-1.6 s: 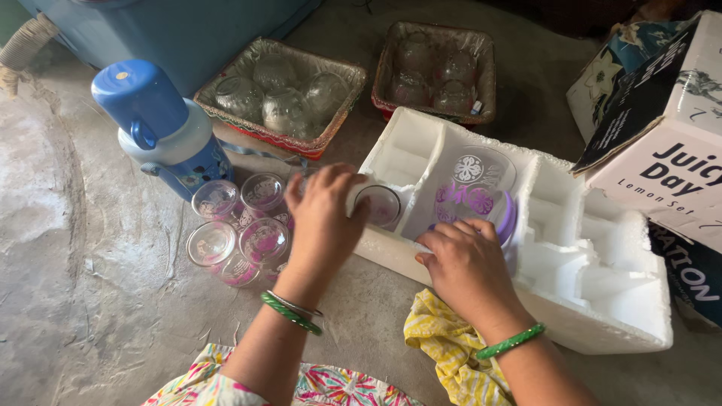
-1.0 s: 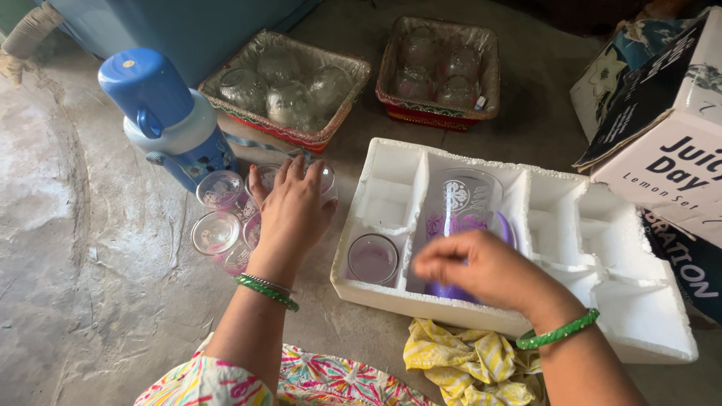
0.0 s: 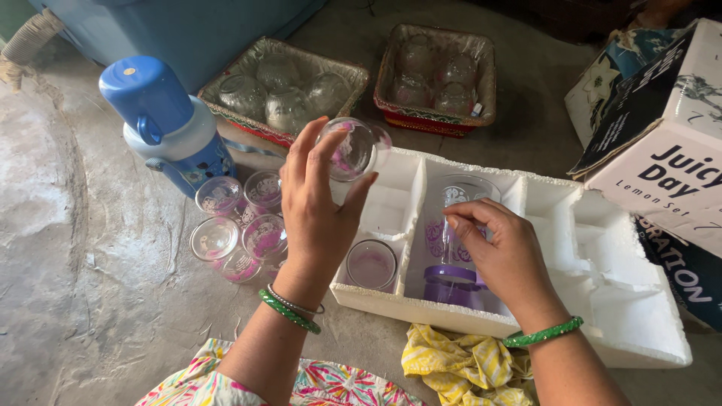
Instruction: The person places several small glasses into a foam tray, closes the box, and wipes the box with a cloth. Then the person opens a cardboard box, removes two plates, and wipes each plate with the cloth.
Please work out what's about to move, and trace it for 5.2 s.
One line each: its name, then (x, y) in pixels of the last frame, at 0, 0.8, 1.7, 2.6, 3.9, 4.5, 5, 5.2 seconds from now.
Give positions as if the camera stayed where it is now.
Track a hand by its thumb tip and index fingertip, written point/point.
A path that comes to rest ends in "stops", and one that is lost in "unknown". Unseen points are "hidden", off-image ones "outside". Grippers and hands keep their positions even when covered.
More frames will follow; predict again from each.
white foam tray: (508, 259) (508, 259) (508, 259) (483, 258) (464, 240) stops
small glass with pink print: (353, 150) (389, 188) (390, 197) (370, 162) stops
small glass with pink print: (266, 242) (266, 242) (266, 242) (266, 242) (287, 256) (371, 207) (530, 200) (594, 191)
left hand: (370, 176)/(339, 131) (400, 210)/(392, 173) (397, 216)/(394, 195) (403, 299)/(426, 217) (284, 263)/(271, 212) (378, 231)/(364, 175) (474, 249)/(441, 177) (416, 237)/(385, 199)
right hand: (451, 221)/(449, 214) (444, 227)/(442, 218) (439, 233)/(439, 224) (463, 238)/(491, 205) (431, 236)/(444, 197) (413, 245)/(432, 190) (477, 215)/(550, 153) (552, 197)/(644, 155)

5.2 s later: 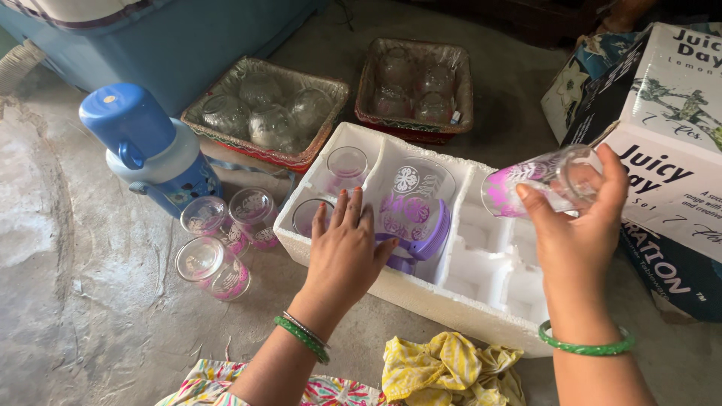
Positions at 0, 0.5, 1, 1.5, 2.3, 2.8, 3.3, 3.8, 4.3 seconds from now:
small glass with pink print: (539, 184) (511, 204) (487, 212) (494, 206) (493, 205) (489, 211) (482, 211) (481, 217) (481, 217)
left hand: (396, 238)/(365, 204) (340, 208)/(348, 196) (306, 204)/(316, 197) (350, 219)/(355, 203) (409, 250)/(414, 218) (409, 250)/(413, 220) (409, 251)/(412, 219) (408, 252)/(408, 229) (327, 207)/(316, 178)
right hand: (517, 193)/(596, 149) (492, 214)/(547, 168) (472, 226)/(508, 181) (479, 221)/(526, 175) (480, 228)/(508, 175) (476, 232)/(507, 182) (469, 237)/(490, 207) (472, 234)/(489, 203) (418, 230)/(429, 181)

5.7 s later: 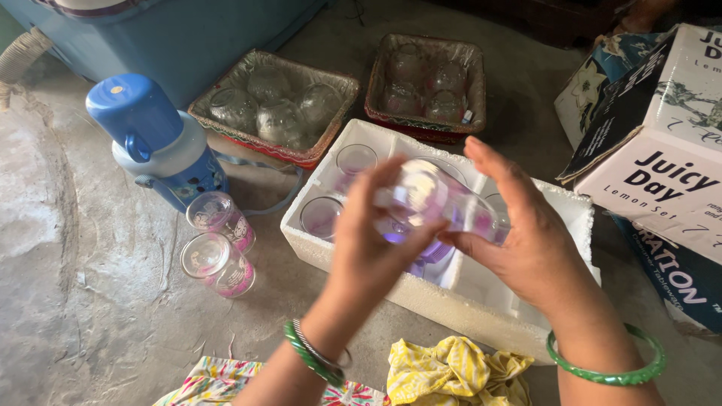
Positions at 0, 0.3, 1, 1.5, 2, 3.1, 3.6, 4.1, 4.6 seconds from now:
small glass with pink print: (438, 201) (474, 202) (560, 234) (561, 231) (555, 238) (548, 244) stops
small glass with pink print: (218, 265) (218, 265) (218, 265) (218, 265) (218, 265) (218, 265) (218, 265) (218, 266) (272, 270)
left hand: (441, 221)/(400, 157) (471, 253)/(434, 182) (466, 266)/(450, 209) (464, 266)/(451, 210) (465, 267)/(452, 209) (160, 235)/(157, 222) (158, 240)/(160, 231) (164, 239)/(167, 232) (192, 231)/(181, 213)
right hand: (445, 242)/(473, 149) (470, 240)/(475, 156) (543, 234)/(585, 192) (546, 234)/(592, 193) (533, 251)/(573, 209) (328, 324)/(317, 273) (202, 307)/(184, 252) (186, 288)/(202, 245) (254, 298)/(283, 240)

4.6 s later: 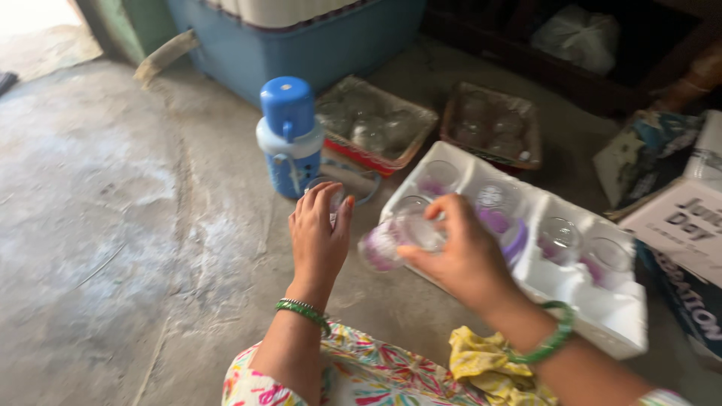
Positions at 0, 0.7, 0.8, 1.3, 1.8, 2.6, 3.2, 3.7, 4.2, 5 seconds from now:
small glass with pink print: (397, 241) (658, 287) (643, 293) (616, 300) (593, 312) (590, 313) (603, 315) stops
small glass with pink print: (331, 201) (331, 201) (331, 201) (331, 201) (331, 201) (331, 201) (331, 201) (318, 210) (356, 221) (599, 272)
left hand: (350, 200)/(339, 186) (558, 292)/(557, 258) (559, 287)/(557, 254) (557, 290)/(552, 266) (559, 291)/(553, 268) (497, 269)/(498, 237) (311, 209)/(301, 202) (283, 200)/(282, 191) (315, 181)/(311, 170) (498, 295)/(508, 254)
right hand: (402, 252)/(434, 212) (693, 287)/outside (673, 290)/(702, 253) (623, 299)/(638, 261) (602, 337)/(593, 286) (609, 318)/(591, 308) (439, 267)/(424, 240) (318, 219)/(311, 179) (357, 239)/(357, 189) (607, 278)/(627, 230)

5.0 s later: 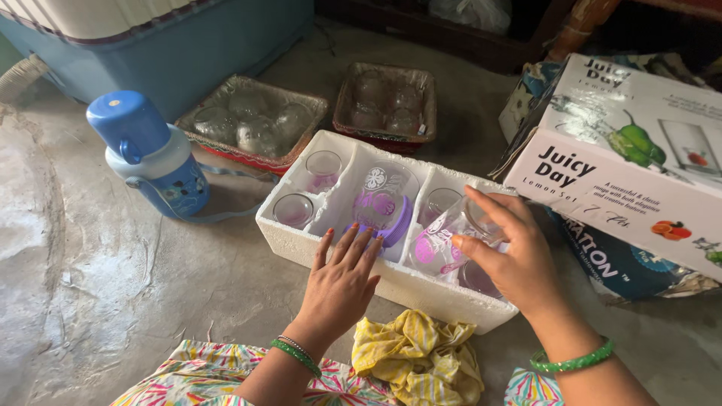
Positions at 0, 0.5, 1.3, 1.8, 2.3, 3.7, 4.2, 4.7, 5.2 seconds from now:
small glass with pink print: (455, 237) (437, 248) (426, 256) hidden hidden (428, 264) (428, 264) hidden hidden
white Juicy Day box lid: (623, 158) (623, 158) (623, 158) (623, 158) outside (678, 160) (460, 173) (417, 188) (415, 188)
left hand: (377, 278)/(378, 235) (374, 280)/(377, 240) (368, 284)/(376, 242) (501, 228)/(486, 184) (542, 141)/(479, 146) (476, 94)/(463, 108) (294, 108)/(299, 128) (261, 122)/(270, 146) (256, 131)/(268, 172)
right hand: (458, 241)/(469, 190) (425, 261)/(430, 218) (410, 275)/(422, 255) (631, 209)/(685, 186) (630, 212)/(692, 185) (564, 215)/(635, 145) (481, 225)/(510, 172) (513, 214)/(536, 187) (576, 198)/(535, 208)

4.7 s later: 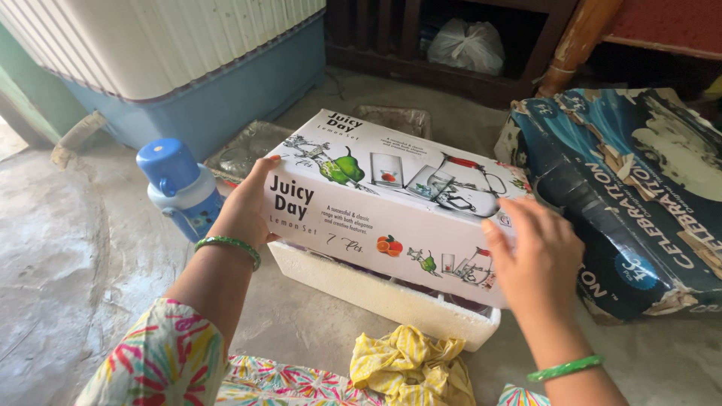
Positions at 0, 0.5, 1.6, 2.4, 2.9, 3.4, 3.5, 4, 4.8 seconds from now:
white Juicy Day box lid: (397, 205) (401, 207) (391, 217) (393, 244) (395, 245) (400, 239) (402, 239) (398, 247) (418, 262)
left hand: (275, 157)/(283, 176) (272, 163)/(282, 198) (257, 193)/(277, 212) (403, 296)/(402, 236) (407, 297)/(414, 247) (454, 295)/(450, 245) (461, 293)/(459, 246) (428, 267)/(409, 239) (346, 270)/(295, 242)
right hand: (486, 229)/(504, 206) (544, 215)/(517, 227) (529, 222)/(515, 225) (513, 260)/(509, 266) (510, 262)/(512, 271) (527, 257)/(522, 248) (528, 256)/(522, 247) (512, 272)/(519, 280) (529, 290)/(535, 290)

